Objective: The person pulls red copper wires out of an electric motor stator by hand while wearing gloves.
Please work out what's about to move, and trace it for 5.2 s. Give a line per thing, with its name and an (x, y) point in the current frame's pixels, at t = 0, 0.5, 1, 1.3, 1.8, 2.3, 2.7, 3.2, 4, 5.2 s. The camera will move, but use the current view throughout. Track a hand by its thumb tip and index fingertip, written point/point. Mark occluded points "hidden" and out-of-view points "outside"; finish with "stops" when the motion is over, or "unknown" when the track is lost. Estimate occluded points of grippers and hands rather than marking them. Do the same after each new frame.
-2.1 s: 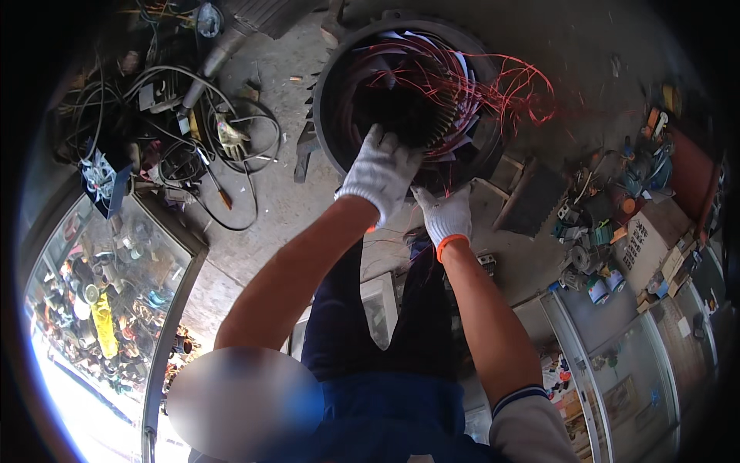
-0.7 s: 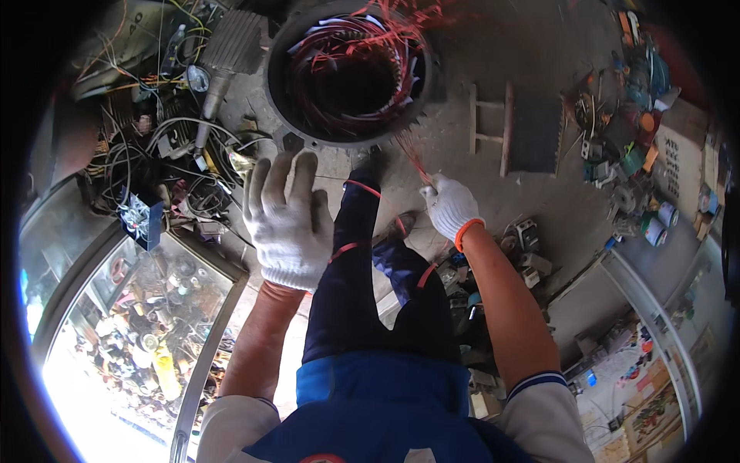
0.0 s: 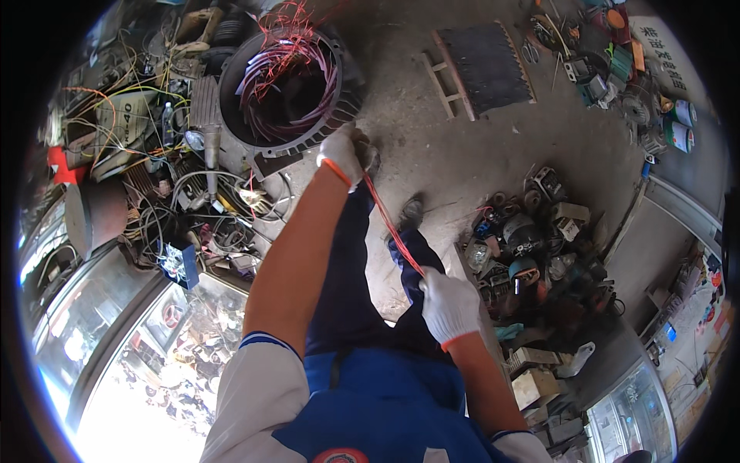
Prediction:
bundle of red copper wires: (387, 222) (346, 148) (348, 80) (370, 122) (384, 223) (388, 230) (366, 132) stops
long red copper wire strands: hidden hidden hidden hidden hidden hidden hidden hidden (288, 125) (297, 156)
left hand: (351, 121)/(359, 132) (340, 142)/(357, 142) (412, 189)/(426, 180) (345, 172)/(354, 174) (357, 147)/(372, 163) (359, 146)/(377, 149) (399, 176)/(396, 183) (292, 189)/(308, 188) (275, 109)/(282, 111) (299, 134)/(302, 120)
right hand: (427, 284)/(425, 276) (477, 348)/(484, 334) (343, 98)/(355, 98) (349, 117)/(359, 115) (378, 270)/(381, 260) (448, 419)/(450, 413) (337, 267)/(344, 242) (317, 126)/(322, 126) (294, 123)/(291, 127) (260, 209)/(266, 209)

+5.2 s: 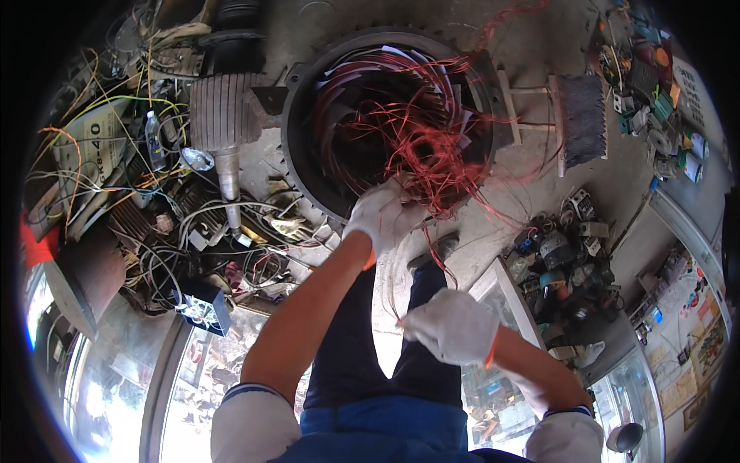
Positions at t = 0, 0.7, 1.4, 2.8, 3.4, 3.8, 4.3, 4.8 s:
long red copper wire strands: (437, 252) (379, 328) (404, 282) (451, 229) (437, 245) (452, 338) (438, 307) (465, 334)
left hand: (420, 208)/(411, 179) (414, 239)/(441, 227) (424, 133)/(437, 144) (492, 377)/(494, 351) (439, 340)/(432, 306) (451, 255)/(454, 265) (434, 252)/(438, 251) (464, 301)/(465, 289)
right hand: (412, 330)/(414, 325) (379, 272)/(405, 249) (382, 339)/(387, 338) (420, 199)/(423, 192) (455, 276)/(452, 267) (465, 382)/(464, 372) (458, 437)/(459, 429) (422, 240)/(433, 206)

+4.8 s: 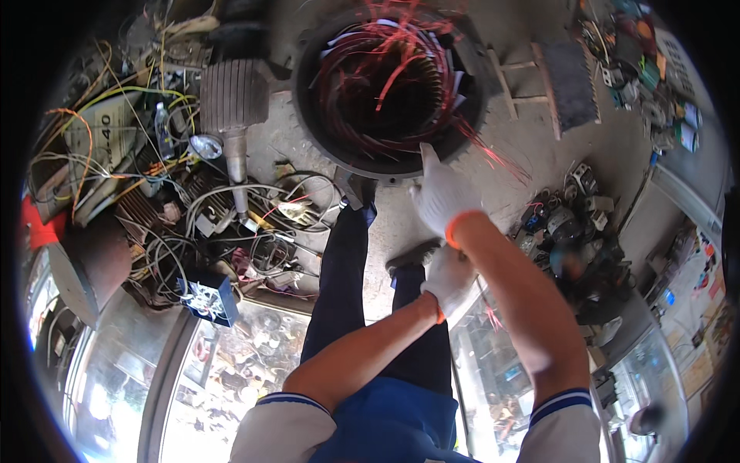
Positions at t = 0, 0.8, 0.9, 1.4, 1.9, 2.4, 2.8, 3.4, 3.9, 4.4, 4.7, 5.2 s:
long red copper wire strands: (480, 289) (457, 214) (464, 237) (455, 298) (448, 222) (411, 221) (437, 183) (452, 252) (443, 249) (456, 206) (429, 186) (446, 190)
left hand: (475, 251)/(475, 242) (434, 234)/(434, 221) (441, 229)/(441, 218) (429, 195)/(439, 195) (422, 172)/(431, 178) (408, 174)/(423, 183) (397, 195)/(414, 203) (413, 261)/(412, 271) (412, 259)/(393, 252) (443, 214)/(454, 209) (510, 229)/(503, 227) (464, 246)/(457, 233)
right hand: (425, 187)/(434, 155) (474, 263)/(470, 257) (480, 292)/(475, 286) (483, 402)/(480, 397) (517, 323)/(527, 299) (406, 201)/(404, 206) (439, 194)/(426, 202) (486, 340)/(482, 333) (503, 339)/(501, 333) (487, 274)/(476, 253) (433, 147)/(443, 140) (461, 163)/(461, 159)

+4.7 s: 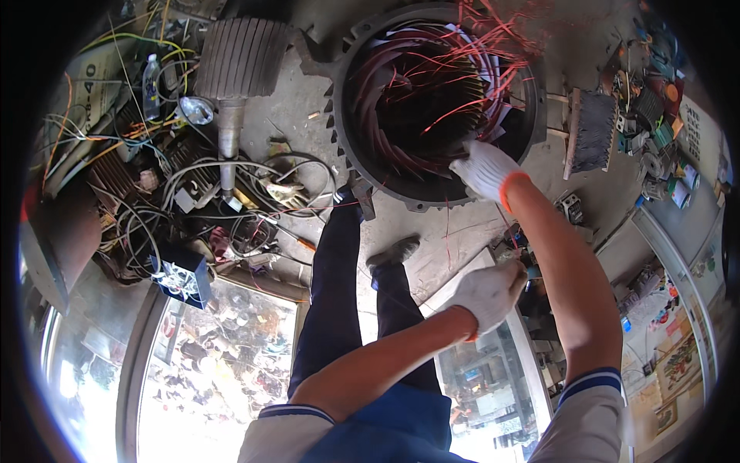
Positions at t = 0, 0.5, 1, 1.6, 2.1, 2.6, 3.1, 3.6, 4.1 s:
long red copper wire strands: (449, 214) (458, 211) (475, 293) (468, 237) (467, 232) (467, 225) (432, 261) (391, 271) (396, 201)
left hand: (521, 277)/(512, 270) (469, 277)/(462, 260) (491, 245)/(499, 244) (482, 207)/(481, 206) (456, 278)/(453, 248) (422, 271)/(415, 247) (445, 264)/(448, 254) (426, 216)/(433, 220) (430, 214)/(417, 198)
right hand: (458, 173)/(466, 165) (482, 197)/(482, 192) (505, 365)/(504, 355) (464, 392)/(462, 388) (471, 230)/(479, 203) (441, 173)/(442, 172) (448, 309)/(449, 299) (430, 397)/(428, 392) (427, 386)/(428, 377)

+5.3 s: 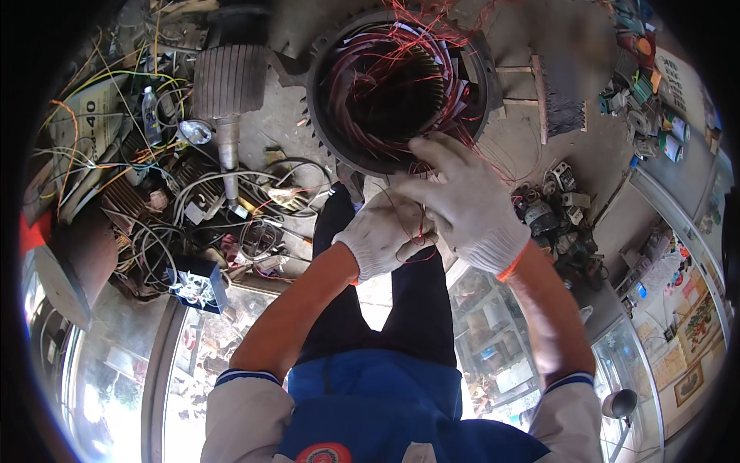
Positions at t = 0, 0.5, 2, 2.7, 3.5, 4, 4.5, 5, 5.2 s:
long red copper wire strands: (410, 226) (456, 241) (461, 181) (468, 140) (484, 159) (451, 267) (420, 273) (428, 207) (441, 213)
left hand: (431, 238)/(428, 224) (436, 236)/(448, 213) (438, 235)/(409, 204) (472, 109)/(435, 59) (466, 175)/(470, 130) (444, 297)/(453, 298) (411, 252)/(432, 255) (441, 240)/(434, 217) (476, 252)/(452, 220)
right hand: (430, 208)/(415, 180) (503, 247)/(494, 236) (503, 252)/(486, 227) (490, 143)/(481, 121) (508, 138)/(493, 146) (458, 220)/(437, 255) (424, 319)/(422, 325) (393, 165)/(406, 151) (394, 145)/(396, 146)

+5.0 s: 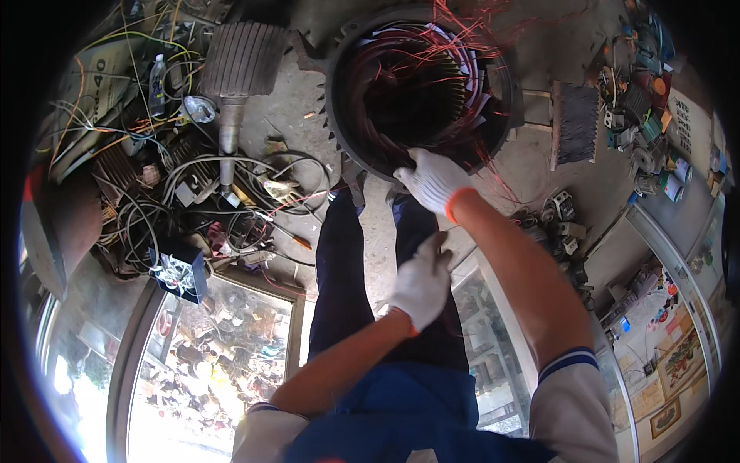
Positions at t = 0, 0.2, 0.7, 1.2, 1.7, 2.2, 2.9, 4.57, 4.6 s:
long red copper wire strands: (434, 220) (445, 227) (424, 274) (400, 292) (377, 269) (436, 235) (414, 211) hidden hidden
left hand: (448, 256)/(442, 231) (481, 272)/(458, 236) (383, 245)/(379, 227) (423, 207)/(421, 214) (412, 220)/(415, 214) (452, 287)/(449, 265) (390, 238)/(388, 220) (414, 231)/(409, 217) (413, 231)/(408, 217)
right hand: (406, 170)/(419, 158) (408, 150)/(408, 152) (412, 228)/(412, 225) (405, 368)/(402, 361) (450, 354)/(454, 344) (405, 160)/(407, 161) (421, 249)/(426, 247) (391, 107)/(392, 106) (394, 102)/(394, 102)

